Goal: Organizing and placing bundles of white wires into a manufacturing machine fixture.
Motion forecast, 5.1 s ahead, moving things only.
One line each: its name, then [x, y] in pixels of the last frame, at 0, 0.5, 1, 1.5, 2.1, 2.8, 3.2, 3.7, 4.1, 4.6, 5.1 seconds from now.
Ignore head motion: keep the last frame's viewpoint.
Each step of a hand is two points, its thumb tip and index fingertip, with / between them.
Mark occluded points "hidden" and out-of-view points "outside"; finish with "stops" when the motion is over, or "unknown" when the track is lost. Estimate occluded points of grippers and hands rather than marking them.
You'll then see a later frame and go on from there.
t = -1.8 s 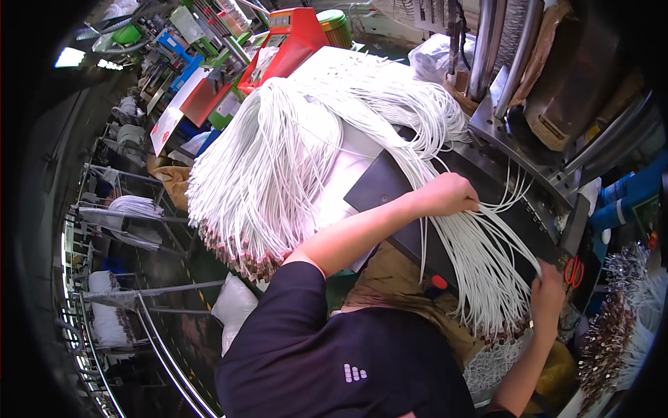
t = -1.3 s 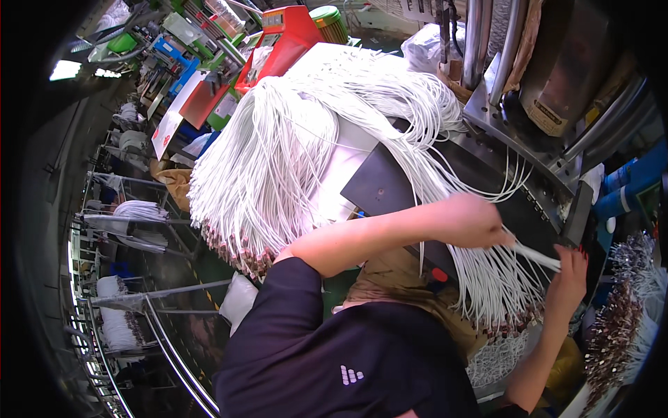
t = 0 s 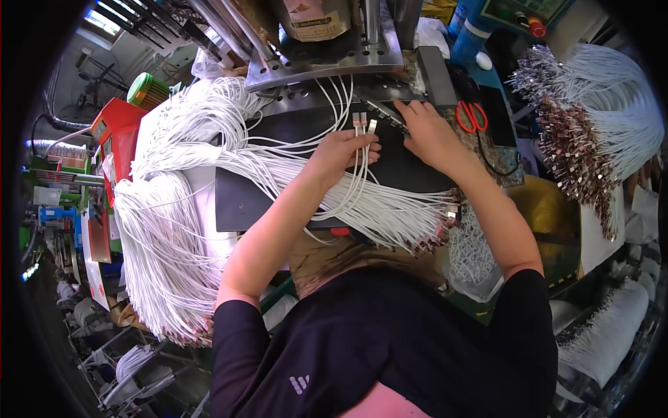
metal fixture bar: [382, 111] [388, 109] [381, 119] [382, 119] [388, 127] [391, 115] [389, 126] [380, 139] [380, 139] [380, 139] [350, 112]
bunch of four white cables: [339, 104] [339, 104] [339, 104] [339, 104] [339, 104] [339, 104] [339, 104] [335, 98] [331, 92] hidden hidden
bunch of four white cables: [362, 152] [370, 157] [372, 156] [371, 160] [373, 163] [374, 156] [375, 164] [377, 173] [377, 173] [377, 173] [354, 142]
white plastic molding runner: hidden hidden hidden hidden hidden hidden hidden hidden hidden [364, 111] [373, 122]
left hand: [370, 135]/[375, 140] [381, 144]/[381, 148] [379, 140]/[384, 145] [375, 143]/[380, 150] [375, 138]/[378, 149] [359, 134]/[362, 145] [360, 142]/[364, 156] [320, 70]/[334, 81] [326, 108]/[329, 120] [233, 140]/[235, 152] [378, 174]/[369, 166]
right hand: [411, 132]/[399, 101] [397, 124]/[388, 112] [393, 127]/[385, 120] [395, 132]/[387, 125] [392, 142]/[393, 133] [399, 136]/[401, 128] [399, 144]/[400, 134] [369, 59]/[371, 47] [362, 33]/[365, 20] [388, 97]/[385, 82] [394, 112]/[389, 102]

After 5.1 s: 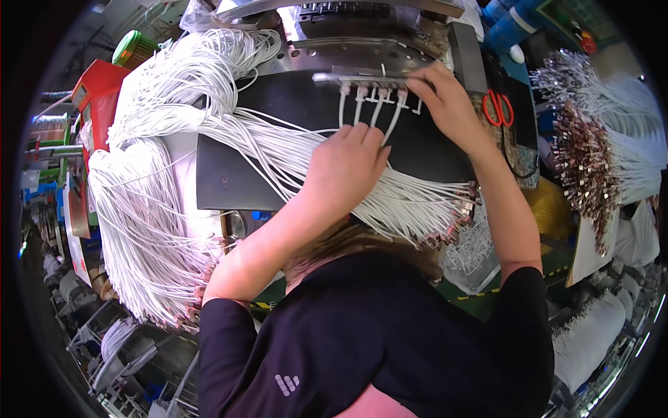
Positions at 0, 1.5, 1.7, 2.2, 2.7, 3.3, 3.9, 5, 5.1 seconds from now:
metal fixture bar: [365, 79] hidden [339, 5] hidden hidden hidden hidden hidden hidden
bunch of four white cables: [367, 117] [353, 48] [354, 63] stops
bunch of four white cables: hidden hidden hidden hidden hidden hidden hidden [349, 106] [346, 82]
white plastic molding runner: [388, 100] [388, 100] [388, 100] [388, 100] [388, 100] [388, 100] [545, 223] hidden hidden
left hand: [388, 156]/[380, 145] [329, 34]/[322, 20] [302, 214]/[311, 228] [263, 215]/[273, 222] [276, 210]/[285, 212] [310, 220]/[316, 225] [292, 152]/[294, 127] [302, 105]/[298, 107] [287, 96]/[284, 101]
right hand: [414, 86]/[408, 73] [379, 34]/[384, 19] [523, 146]/[516, 138] [443, 245]/[453, 232] [461, 246]/[465, 238] [522, 178]/[511, 189] [554, 224]/[547, 214] [393, 124]/[384, 102] [407, 119]/[399, 96]

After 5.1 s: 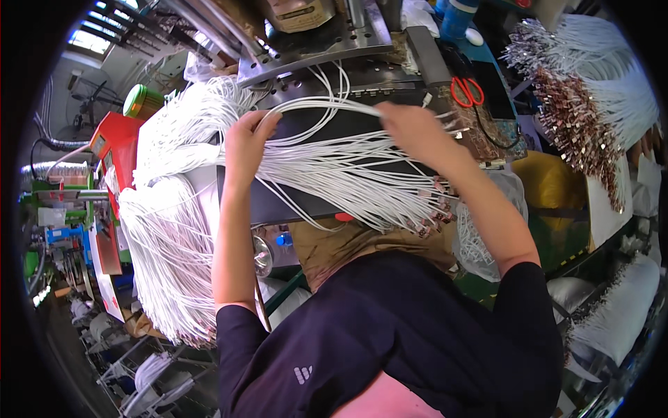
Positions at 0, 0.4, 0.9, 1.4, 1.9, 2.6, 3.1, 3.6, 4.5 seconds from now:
metal fixture bar: [384, 90] [384, 90] [384, 90] [384, 90] [368, 92] [370, 100] [373, 107] [384, 101] [390, 107]
bunch of four white cables: [329, 103] [357, 116] [368, 116] [375, 165] [355, 129] [369, 138] stops
left hand: [284, 124]/[283, 128] [335, 118]/[330, 124] [336, 121]/[327, 133] [383, 152]/[394, 161] [361, 110]/[371, 118] [386, 125]/[386, 130] [379, 132]/[376, 138] [369, 116]/[376, 127] [363, 114]/[368, 125]
right hand: [386, 122]/[375, 104] [384, 127]/[372, 113] [407, 122]/[396, 104] [372, 129]/[364, 130] [393, 100]/[384, 81] [391, 108]/[383, 104] [390, 119]/[383, 110] [390, 116]/[388, 109] [391, 124]/[394, 113]

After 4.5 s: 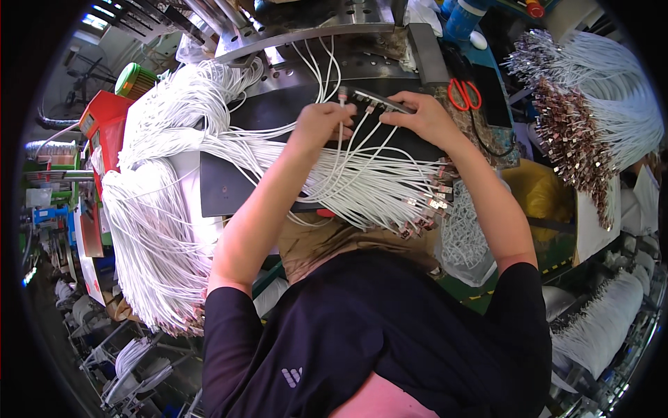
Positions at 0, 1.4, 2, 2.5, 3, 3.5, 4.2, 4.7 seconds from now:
metal fixture bar: hidden hidden hidden [336, 70] [352, 79] stops
metal fixture bar: [383, 101] [367, 112] [366, 117] [366, 117] [322, 65] hidden hidden [306, 24]
bunch of four white cables: [324, 71] [324, 71] [307, 64] hidden hidden hidden hidden hidden
bunch of four white cables: [358, 136] [370, 152] [370, 158] [370, 158] [332, 112] [328, 77] [324, 67] [312, 76]
left hand: [355, 107]/[359, 118] [341, 100]/[334, 116] [306, 68]/[317, 79] [248, 133]/[249, 131] [353, 153]/[342, 148] [341, 45]/[333, 55] [307, 48]/[300, 30] [269, 222]/[280, 227]
right hand: [383, 120]/[387, 108] [390, 111]/[392, 99] [341, 1]/outside [382, 67]/[381, 55] [366, 69]/[363, 54] [363, 5]/[364, 0] [333, 46]/[337, 30] [438, 233]/[447, 217]

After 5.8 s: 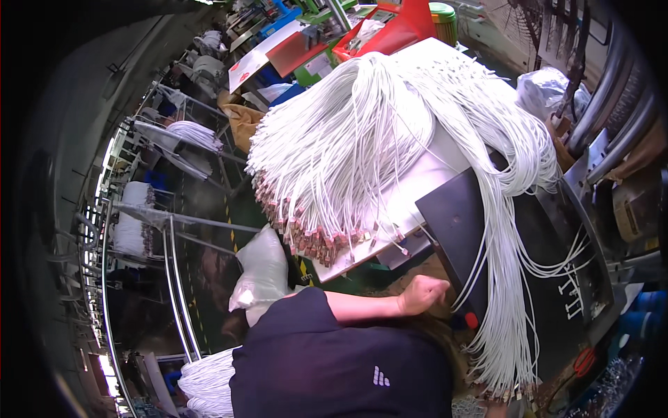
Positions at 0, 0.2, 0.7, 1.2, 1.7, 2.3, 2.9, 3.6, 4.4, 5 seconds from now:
metal fixture bar: [575, 278] [575, 278] [575, 278] [575, 278] [575, 278] [575, 278] [575, 278] [567, 289] [564, 286] [560, 285]
bunch of four white cables: hidden hidden [515, 266] [549, 317] [546, 301] [553, 309] [522, 347] [545, 303] [542, 317] [539, 315]
left hand: [448, 286]/[441, 291] [501, 315]/[516, 292] [509, 275]/[518, 258] [534, 314]/[536, 291] [541, 261]/[536, 255] [546, 284]/[540, 278] [516, 349]/[505, 357] [560, 296]/[555, 297] [554, 318]/[545, 318] [552, 314]/[544, 314]
right hand: [492, 399]/[500, 395] [558, 381]/[555, 371] [548, 412]/[551, 409] [572, 365]/[586, 363] [557, 338]/[572, 317] [543, 331]/[553, 321] [546, 325]/[557, 307] [561, 313]/[569, 297] [568, 309]/[564, 299] [555, 314]/[559, 302]

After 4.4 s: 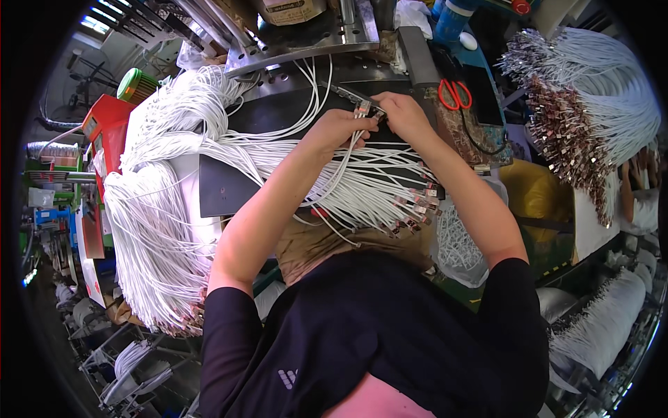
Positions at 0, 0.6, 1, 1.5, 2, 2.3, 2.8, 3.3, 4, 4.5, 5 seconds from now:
metal fixture bar: [357, 97] [348, 102] [367, 98] [372, 96] [369, 103] [365, 110] [372, 116] [372, 116] [340, 96] hidden hidden
bunch of four white cables: [316, 86] [316, 86] [316, 86] [316, 86] [316, 86] [316, 86] [326, 69] [198, 79] hidden hidden hidden
bunch of four white cables: [356, 136] [353, 139] [355, 140] [356, 136] [357, 144] [357, 151] [373, 155] [373, 155] [346, 129] [313, 74] [322, 72]
white plastic molding runner: hidden hidden hidden hidden hidden hidden hidden [326, 48] [342, 92] stops
left hand: [374, 120]/[373, 130] [368, 122]/[369, 130] [357, 119]/[360, 129] [349, 114]/[353, 125] [357, 123]/[359, 136] [355, 125]/[355, 137] [335, 62]/[322, 67] [181, 79]/[183, 69] [363, 165]/[355, 157] [333, 55]/[322, 66] [311, 52]/[302, 57]
right hand: [380, 101]/[371, 102] [374, 117]/[370, 108] [380, 114]/[383, 108] [381, 115]/[385, 104] [382, 124]/[382, 113] [380, 126]/[382, 117] [346, 17]/[347, 7] [337, 25]/[343, 16] [381, 96]/[375, 86] [340, 7]/[341, 5] [319, 39]/[319, 25]

